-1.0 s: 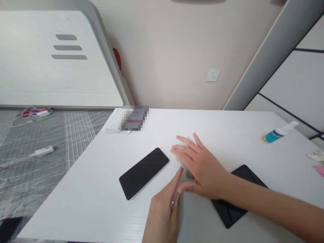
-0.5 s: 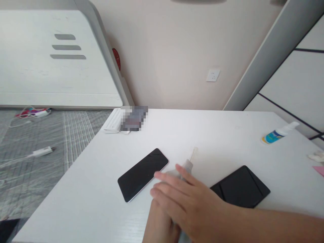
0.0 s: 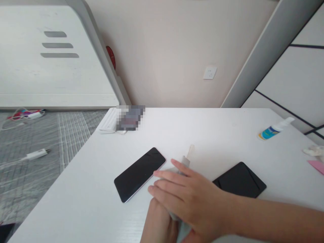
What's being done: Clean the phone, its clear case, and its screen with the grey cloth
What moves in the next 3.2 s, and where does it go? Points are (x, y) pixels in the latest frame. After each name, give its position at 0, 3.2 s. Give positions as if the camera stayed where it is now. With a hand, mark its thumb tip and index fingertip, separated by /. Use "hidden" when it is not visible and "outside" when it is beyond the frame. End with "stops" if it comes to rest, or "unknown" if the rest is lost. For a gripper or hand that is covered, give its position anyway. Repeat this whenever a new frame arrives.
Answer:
right hand: outside/(153, 185) (168, 225)/(155, 184)

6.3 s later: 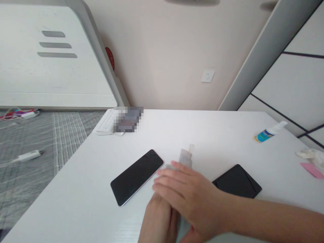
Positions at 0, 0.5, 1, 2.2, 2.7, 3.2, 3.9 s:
grey cleaning cloth: (184, 161) (179, 170) (171, 165) (178, 184) (199, 187) (209, 195) (190, 140)
clear phone case: (190, 151) (186, 156) hidden (162, 205) (178, 210) (194, 214) (174, 196)
left hand: (175, 199)/(179, 177) (182, 200)/(179, 186) unknown
right hand: (166, 230)/(156, 181) (167, 234)/(149, 190) (172, 194)/(166, 157) (193, 170)/(168, 167) (212, 210)/(191, 180) (195, 171)/(187, 170) (191, 130)/(188, 126)

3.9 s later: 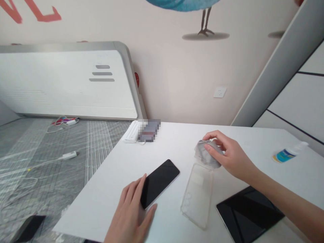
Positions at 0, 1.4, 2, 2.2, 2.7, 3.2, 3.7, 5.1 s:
grey cleaning cloth: (207, 154) (181, 164) (172, 185) (184, 163) (173, 189) (179, 156) (172, 178) (178, 174)
lilac-backed smartphone: (158, 183) (174, 188) (180, 178) (176, 185) (179, 175) (174, 184) (178, 183) (173, 190)
left hand: (152, 199)/(147, 174) (176, 205)/(163, 171) (177, 204)/(162, 170) (177, 204)/(162, 170) (175, 201)/(164, 173) (165, 191)/(163, 174) (174, 203)/(167, 184) (174, 205)/(164, 183)
right hand: (207, 144)/(205, 141) (179, 183)/(173, 182) (180, 188)/(176, 190) (185, 178)/(179, 178) (180, 196)/(174, 197) (188, 168)/(175, 165) (179, 191)/(170, 189) (182, 237)/(171, 182)

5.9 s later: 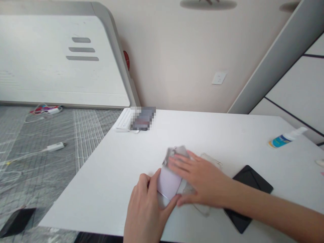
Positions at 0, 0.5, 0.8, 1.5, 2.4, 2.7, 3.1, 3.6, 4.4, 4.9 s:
grey cleaning cloth: (176, 157) (189, 145) (194, 138) stops
clear phone case: (208, 169) (208, 169) (224, 186) (191, 182) (185, 163) (188, 163) (178, 178) (173, 186) (175, 187) (198, 188)
lilac-backed smartphone: (171, 178) (176, 171) (165, 169) (162, 190) (171, 183) (171, 184) (172, 179) (171, 186) (174, 186) (197, 188)
black smartphone: (248, 194) (248, 194) (248, 194) (248, 194) (248, 194) (248, 194) (248, 194) (248, 194) (248, 194) (268, 205)
left hand: (172, 194)/(161, 173) (168, 189)/(161, 171) (150, 178)/(149, 183) (148, 192)/(144, 176) (162, 209)/(166, 180) (169, 210)/(167, 176) (162, 200)/(173, 174) (156, 204)/(167, 180) (152, 189)/(152, 182) (185, 207)/(182, 179)
right hand: (176, 221)/(166, 172) (196, 148)/(186, 149) (203, 160)/(195, 157) (191, 166)/(182, 152) (195, 161)/(189, 157) (194, 167)/(181, 149) (192, 172)/(178, 153) (186, 168)/(189, 163) (203, 182)/(193, 164) (263, 218)/(250, 185)

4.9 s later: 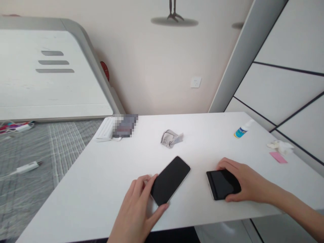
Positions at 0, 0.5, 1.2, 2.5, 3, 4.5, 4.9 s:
grey cleaning cloth: (171, 139) (171, 139) (169, 139) (155, 165) (156, 177) (160, 156) (165, 151)
clear phone case: (170, 181) (189, 175) stops
lilac-backed smartphone: (170, 181) (188, 174) stops
black smartphone: (225, 184) (182, 180) (156, 177) (154, 179) (156, 174) stops
left hand: (163, 200)/(159, 176) (181, 199)/(162, 167) (156, 198)/(142, 178) (158, 197)/(139, 172) (157, 199)/(138, 172) (158, 195)/(139, 170) (157, 196)/(139, 170)
right hand: (227, 196)/(218, 172) (180, 190)/(171, 167) (173, 143)/(170, 140) (158, 203)/(152, 171) (165, 198)/(157, 184) (161, 199)/(155, 166) (162, 194)/(157, 162)

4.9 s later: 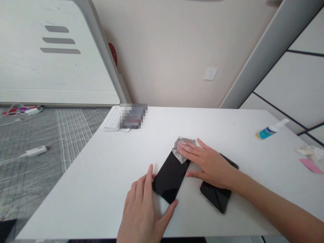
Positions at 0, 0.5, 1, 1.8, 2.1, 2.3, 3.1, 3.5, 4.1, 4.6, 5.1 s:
grey cleaning cloth: (183, 148) (178, 156) (166, 187) (177, 156) (165, 185) (184, 150) (168, 172) (165, 185) (182, 150) (165, 185) (179, 153)
black smartphone: (172, 175) (170, 178) (176, 164) (171, 178) (178, 164) (171, 175) (175, 171) (179, 163) (172, 176) (179, 163) (171, 177)
right hand: (179, 196)/(170, 159) (181, 208)/(170, 163) (180, 225)/(164, 176) (180, 196)/(170, 163) (178, 235)/(162, 182) (178, 205)/(171, 164) (180, 225)/(166, 175) (181, 228)/(165, 177) (177, 203)/(170, 165) (175, 227)/(162, 178) (175, 196)/(169, 162)

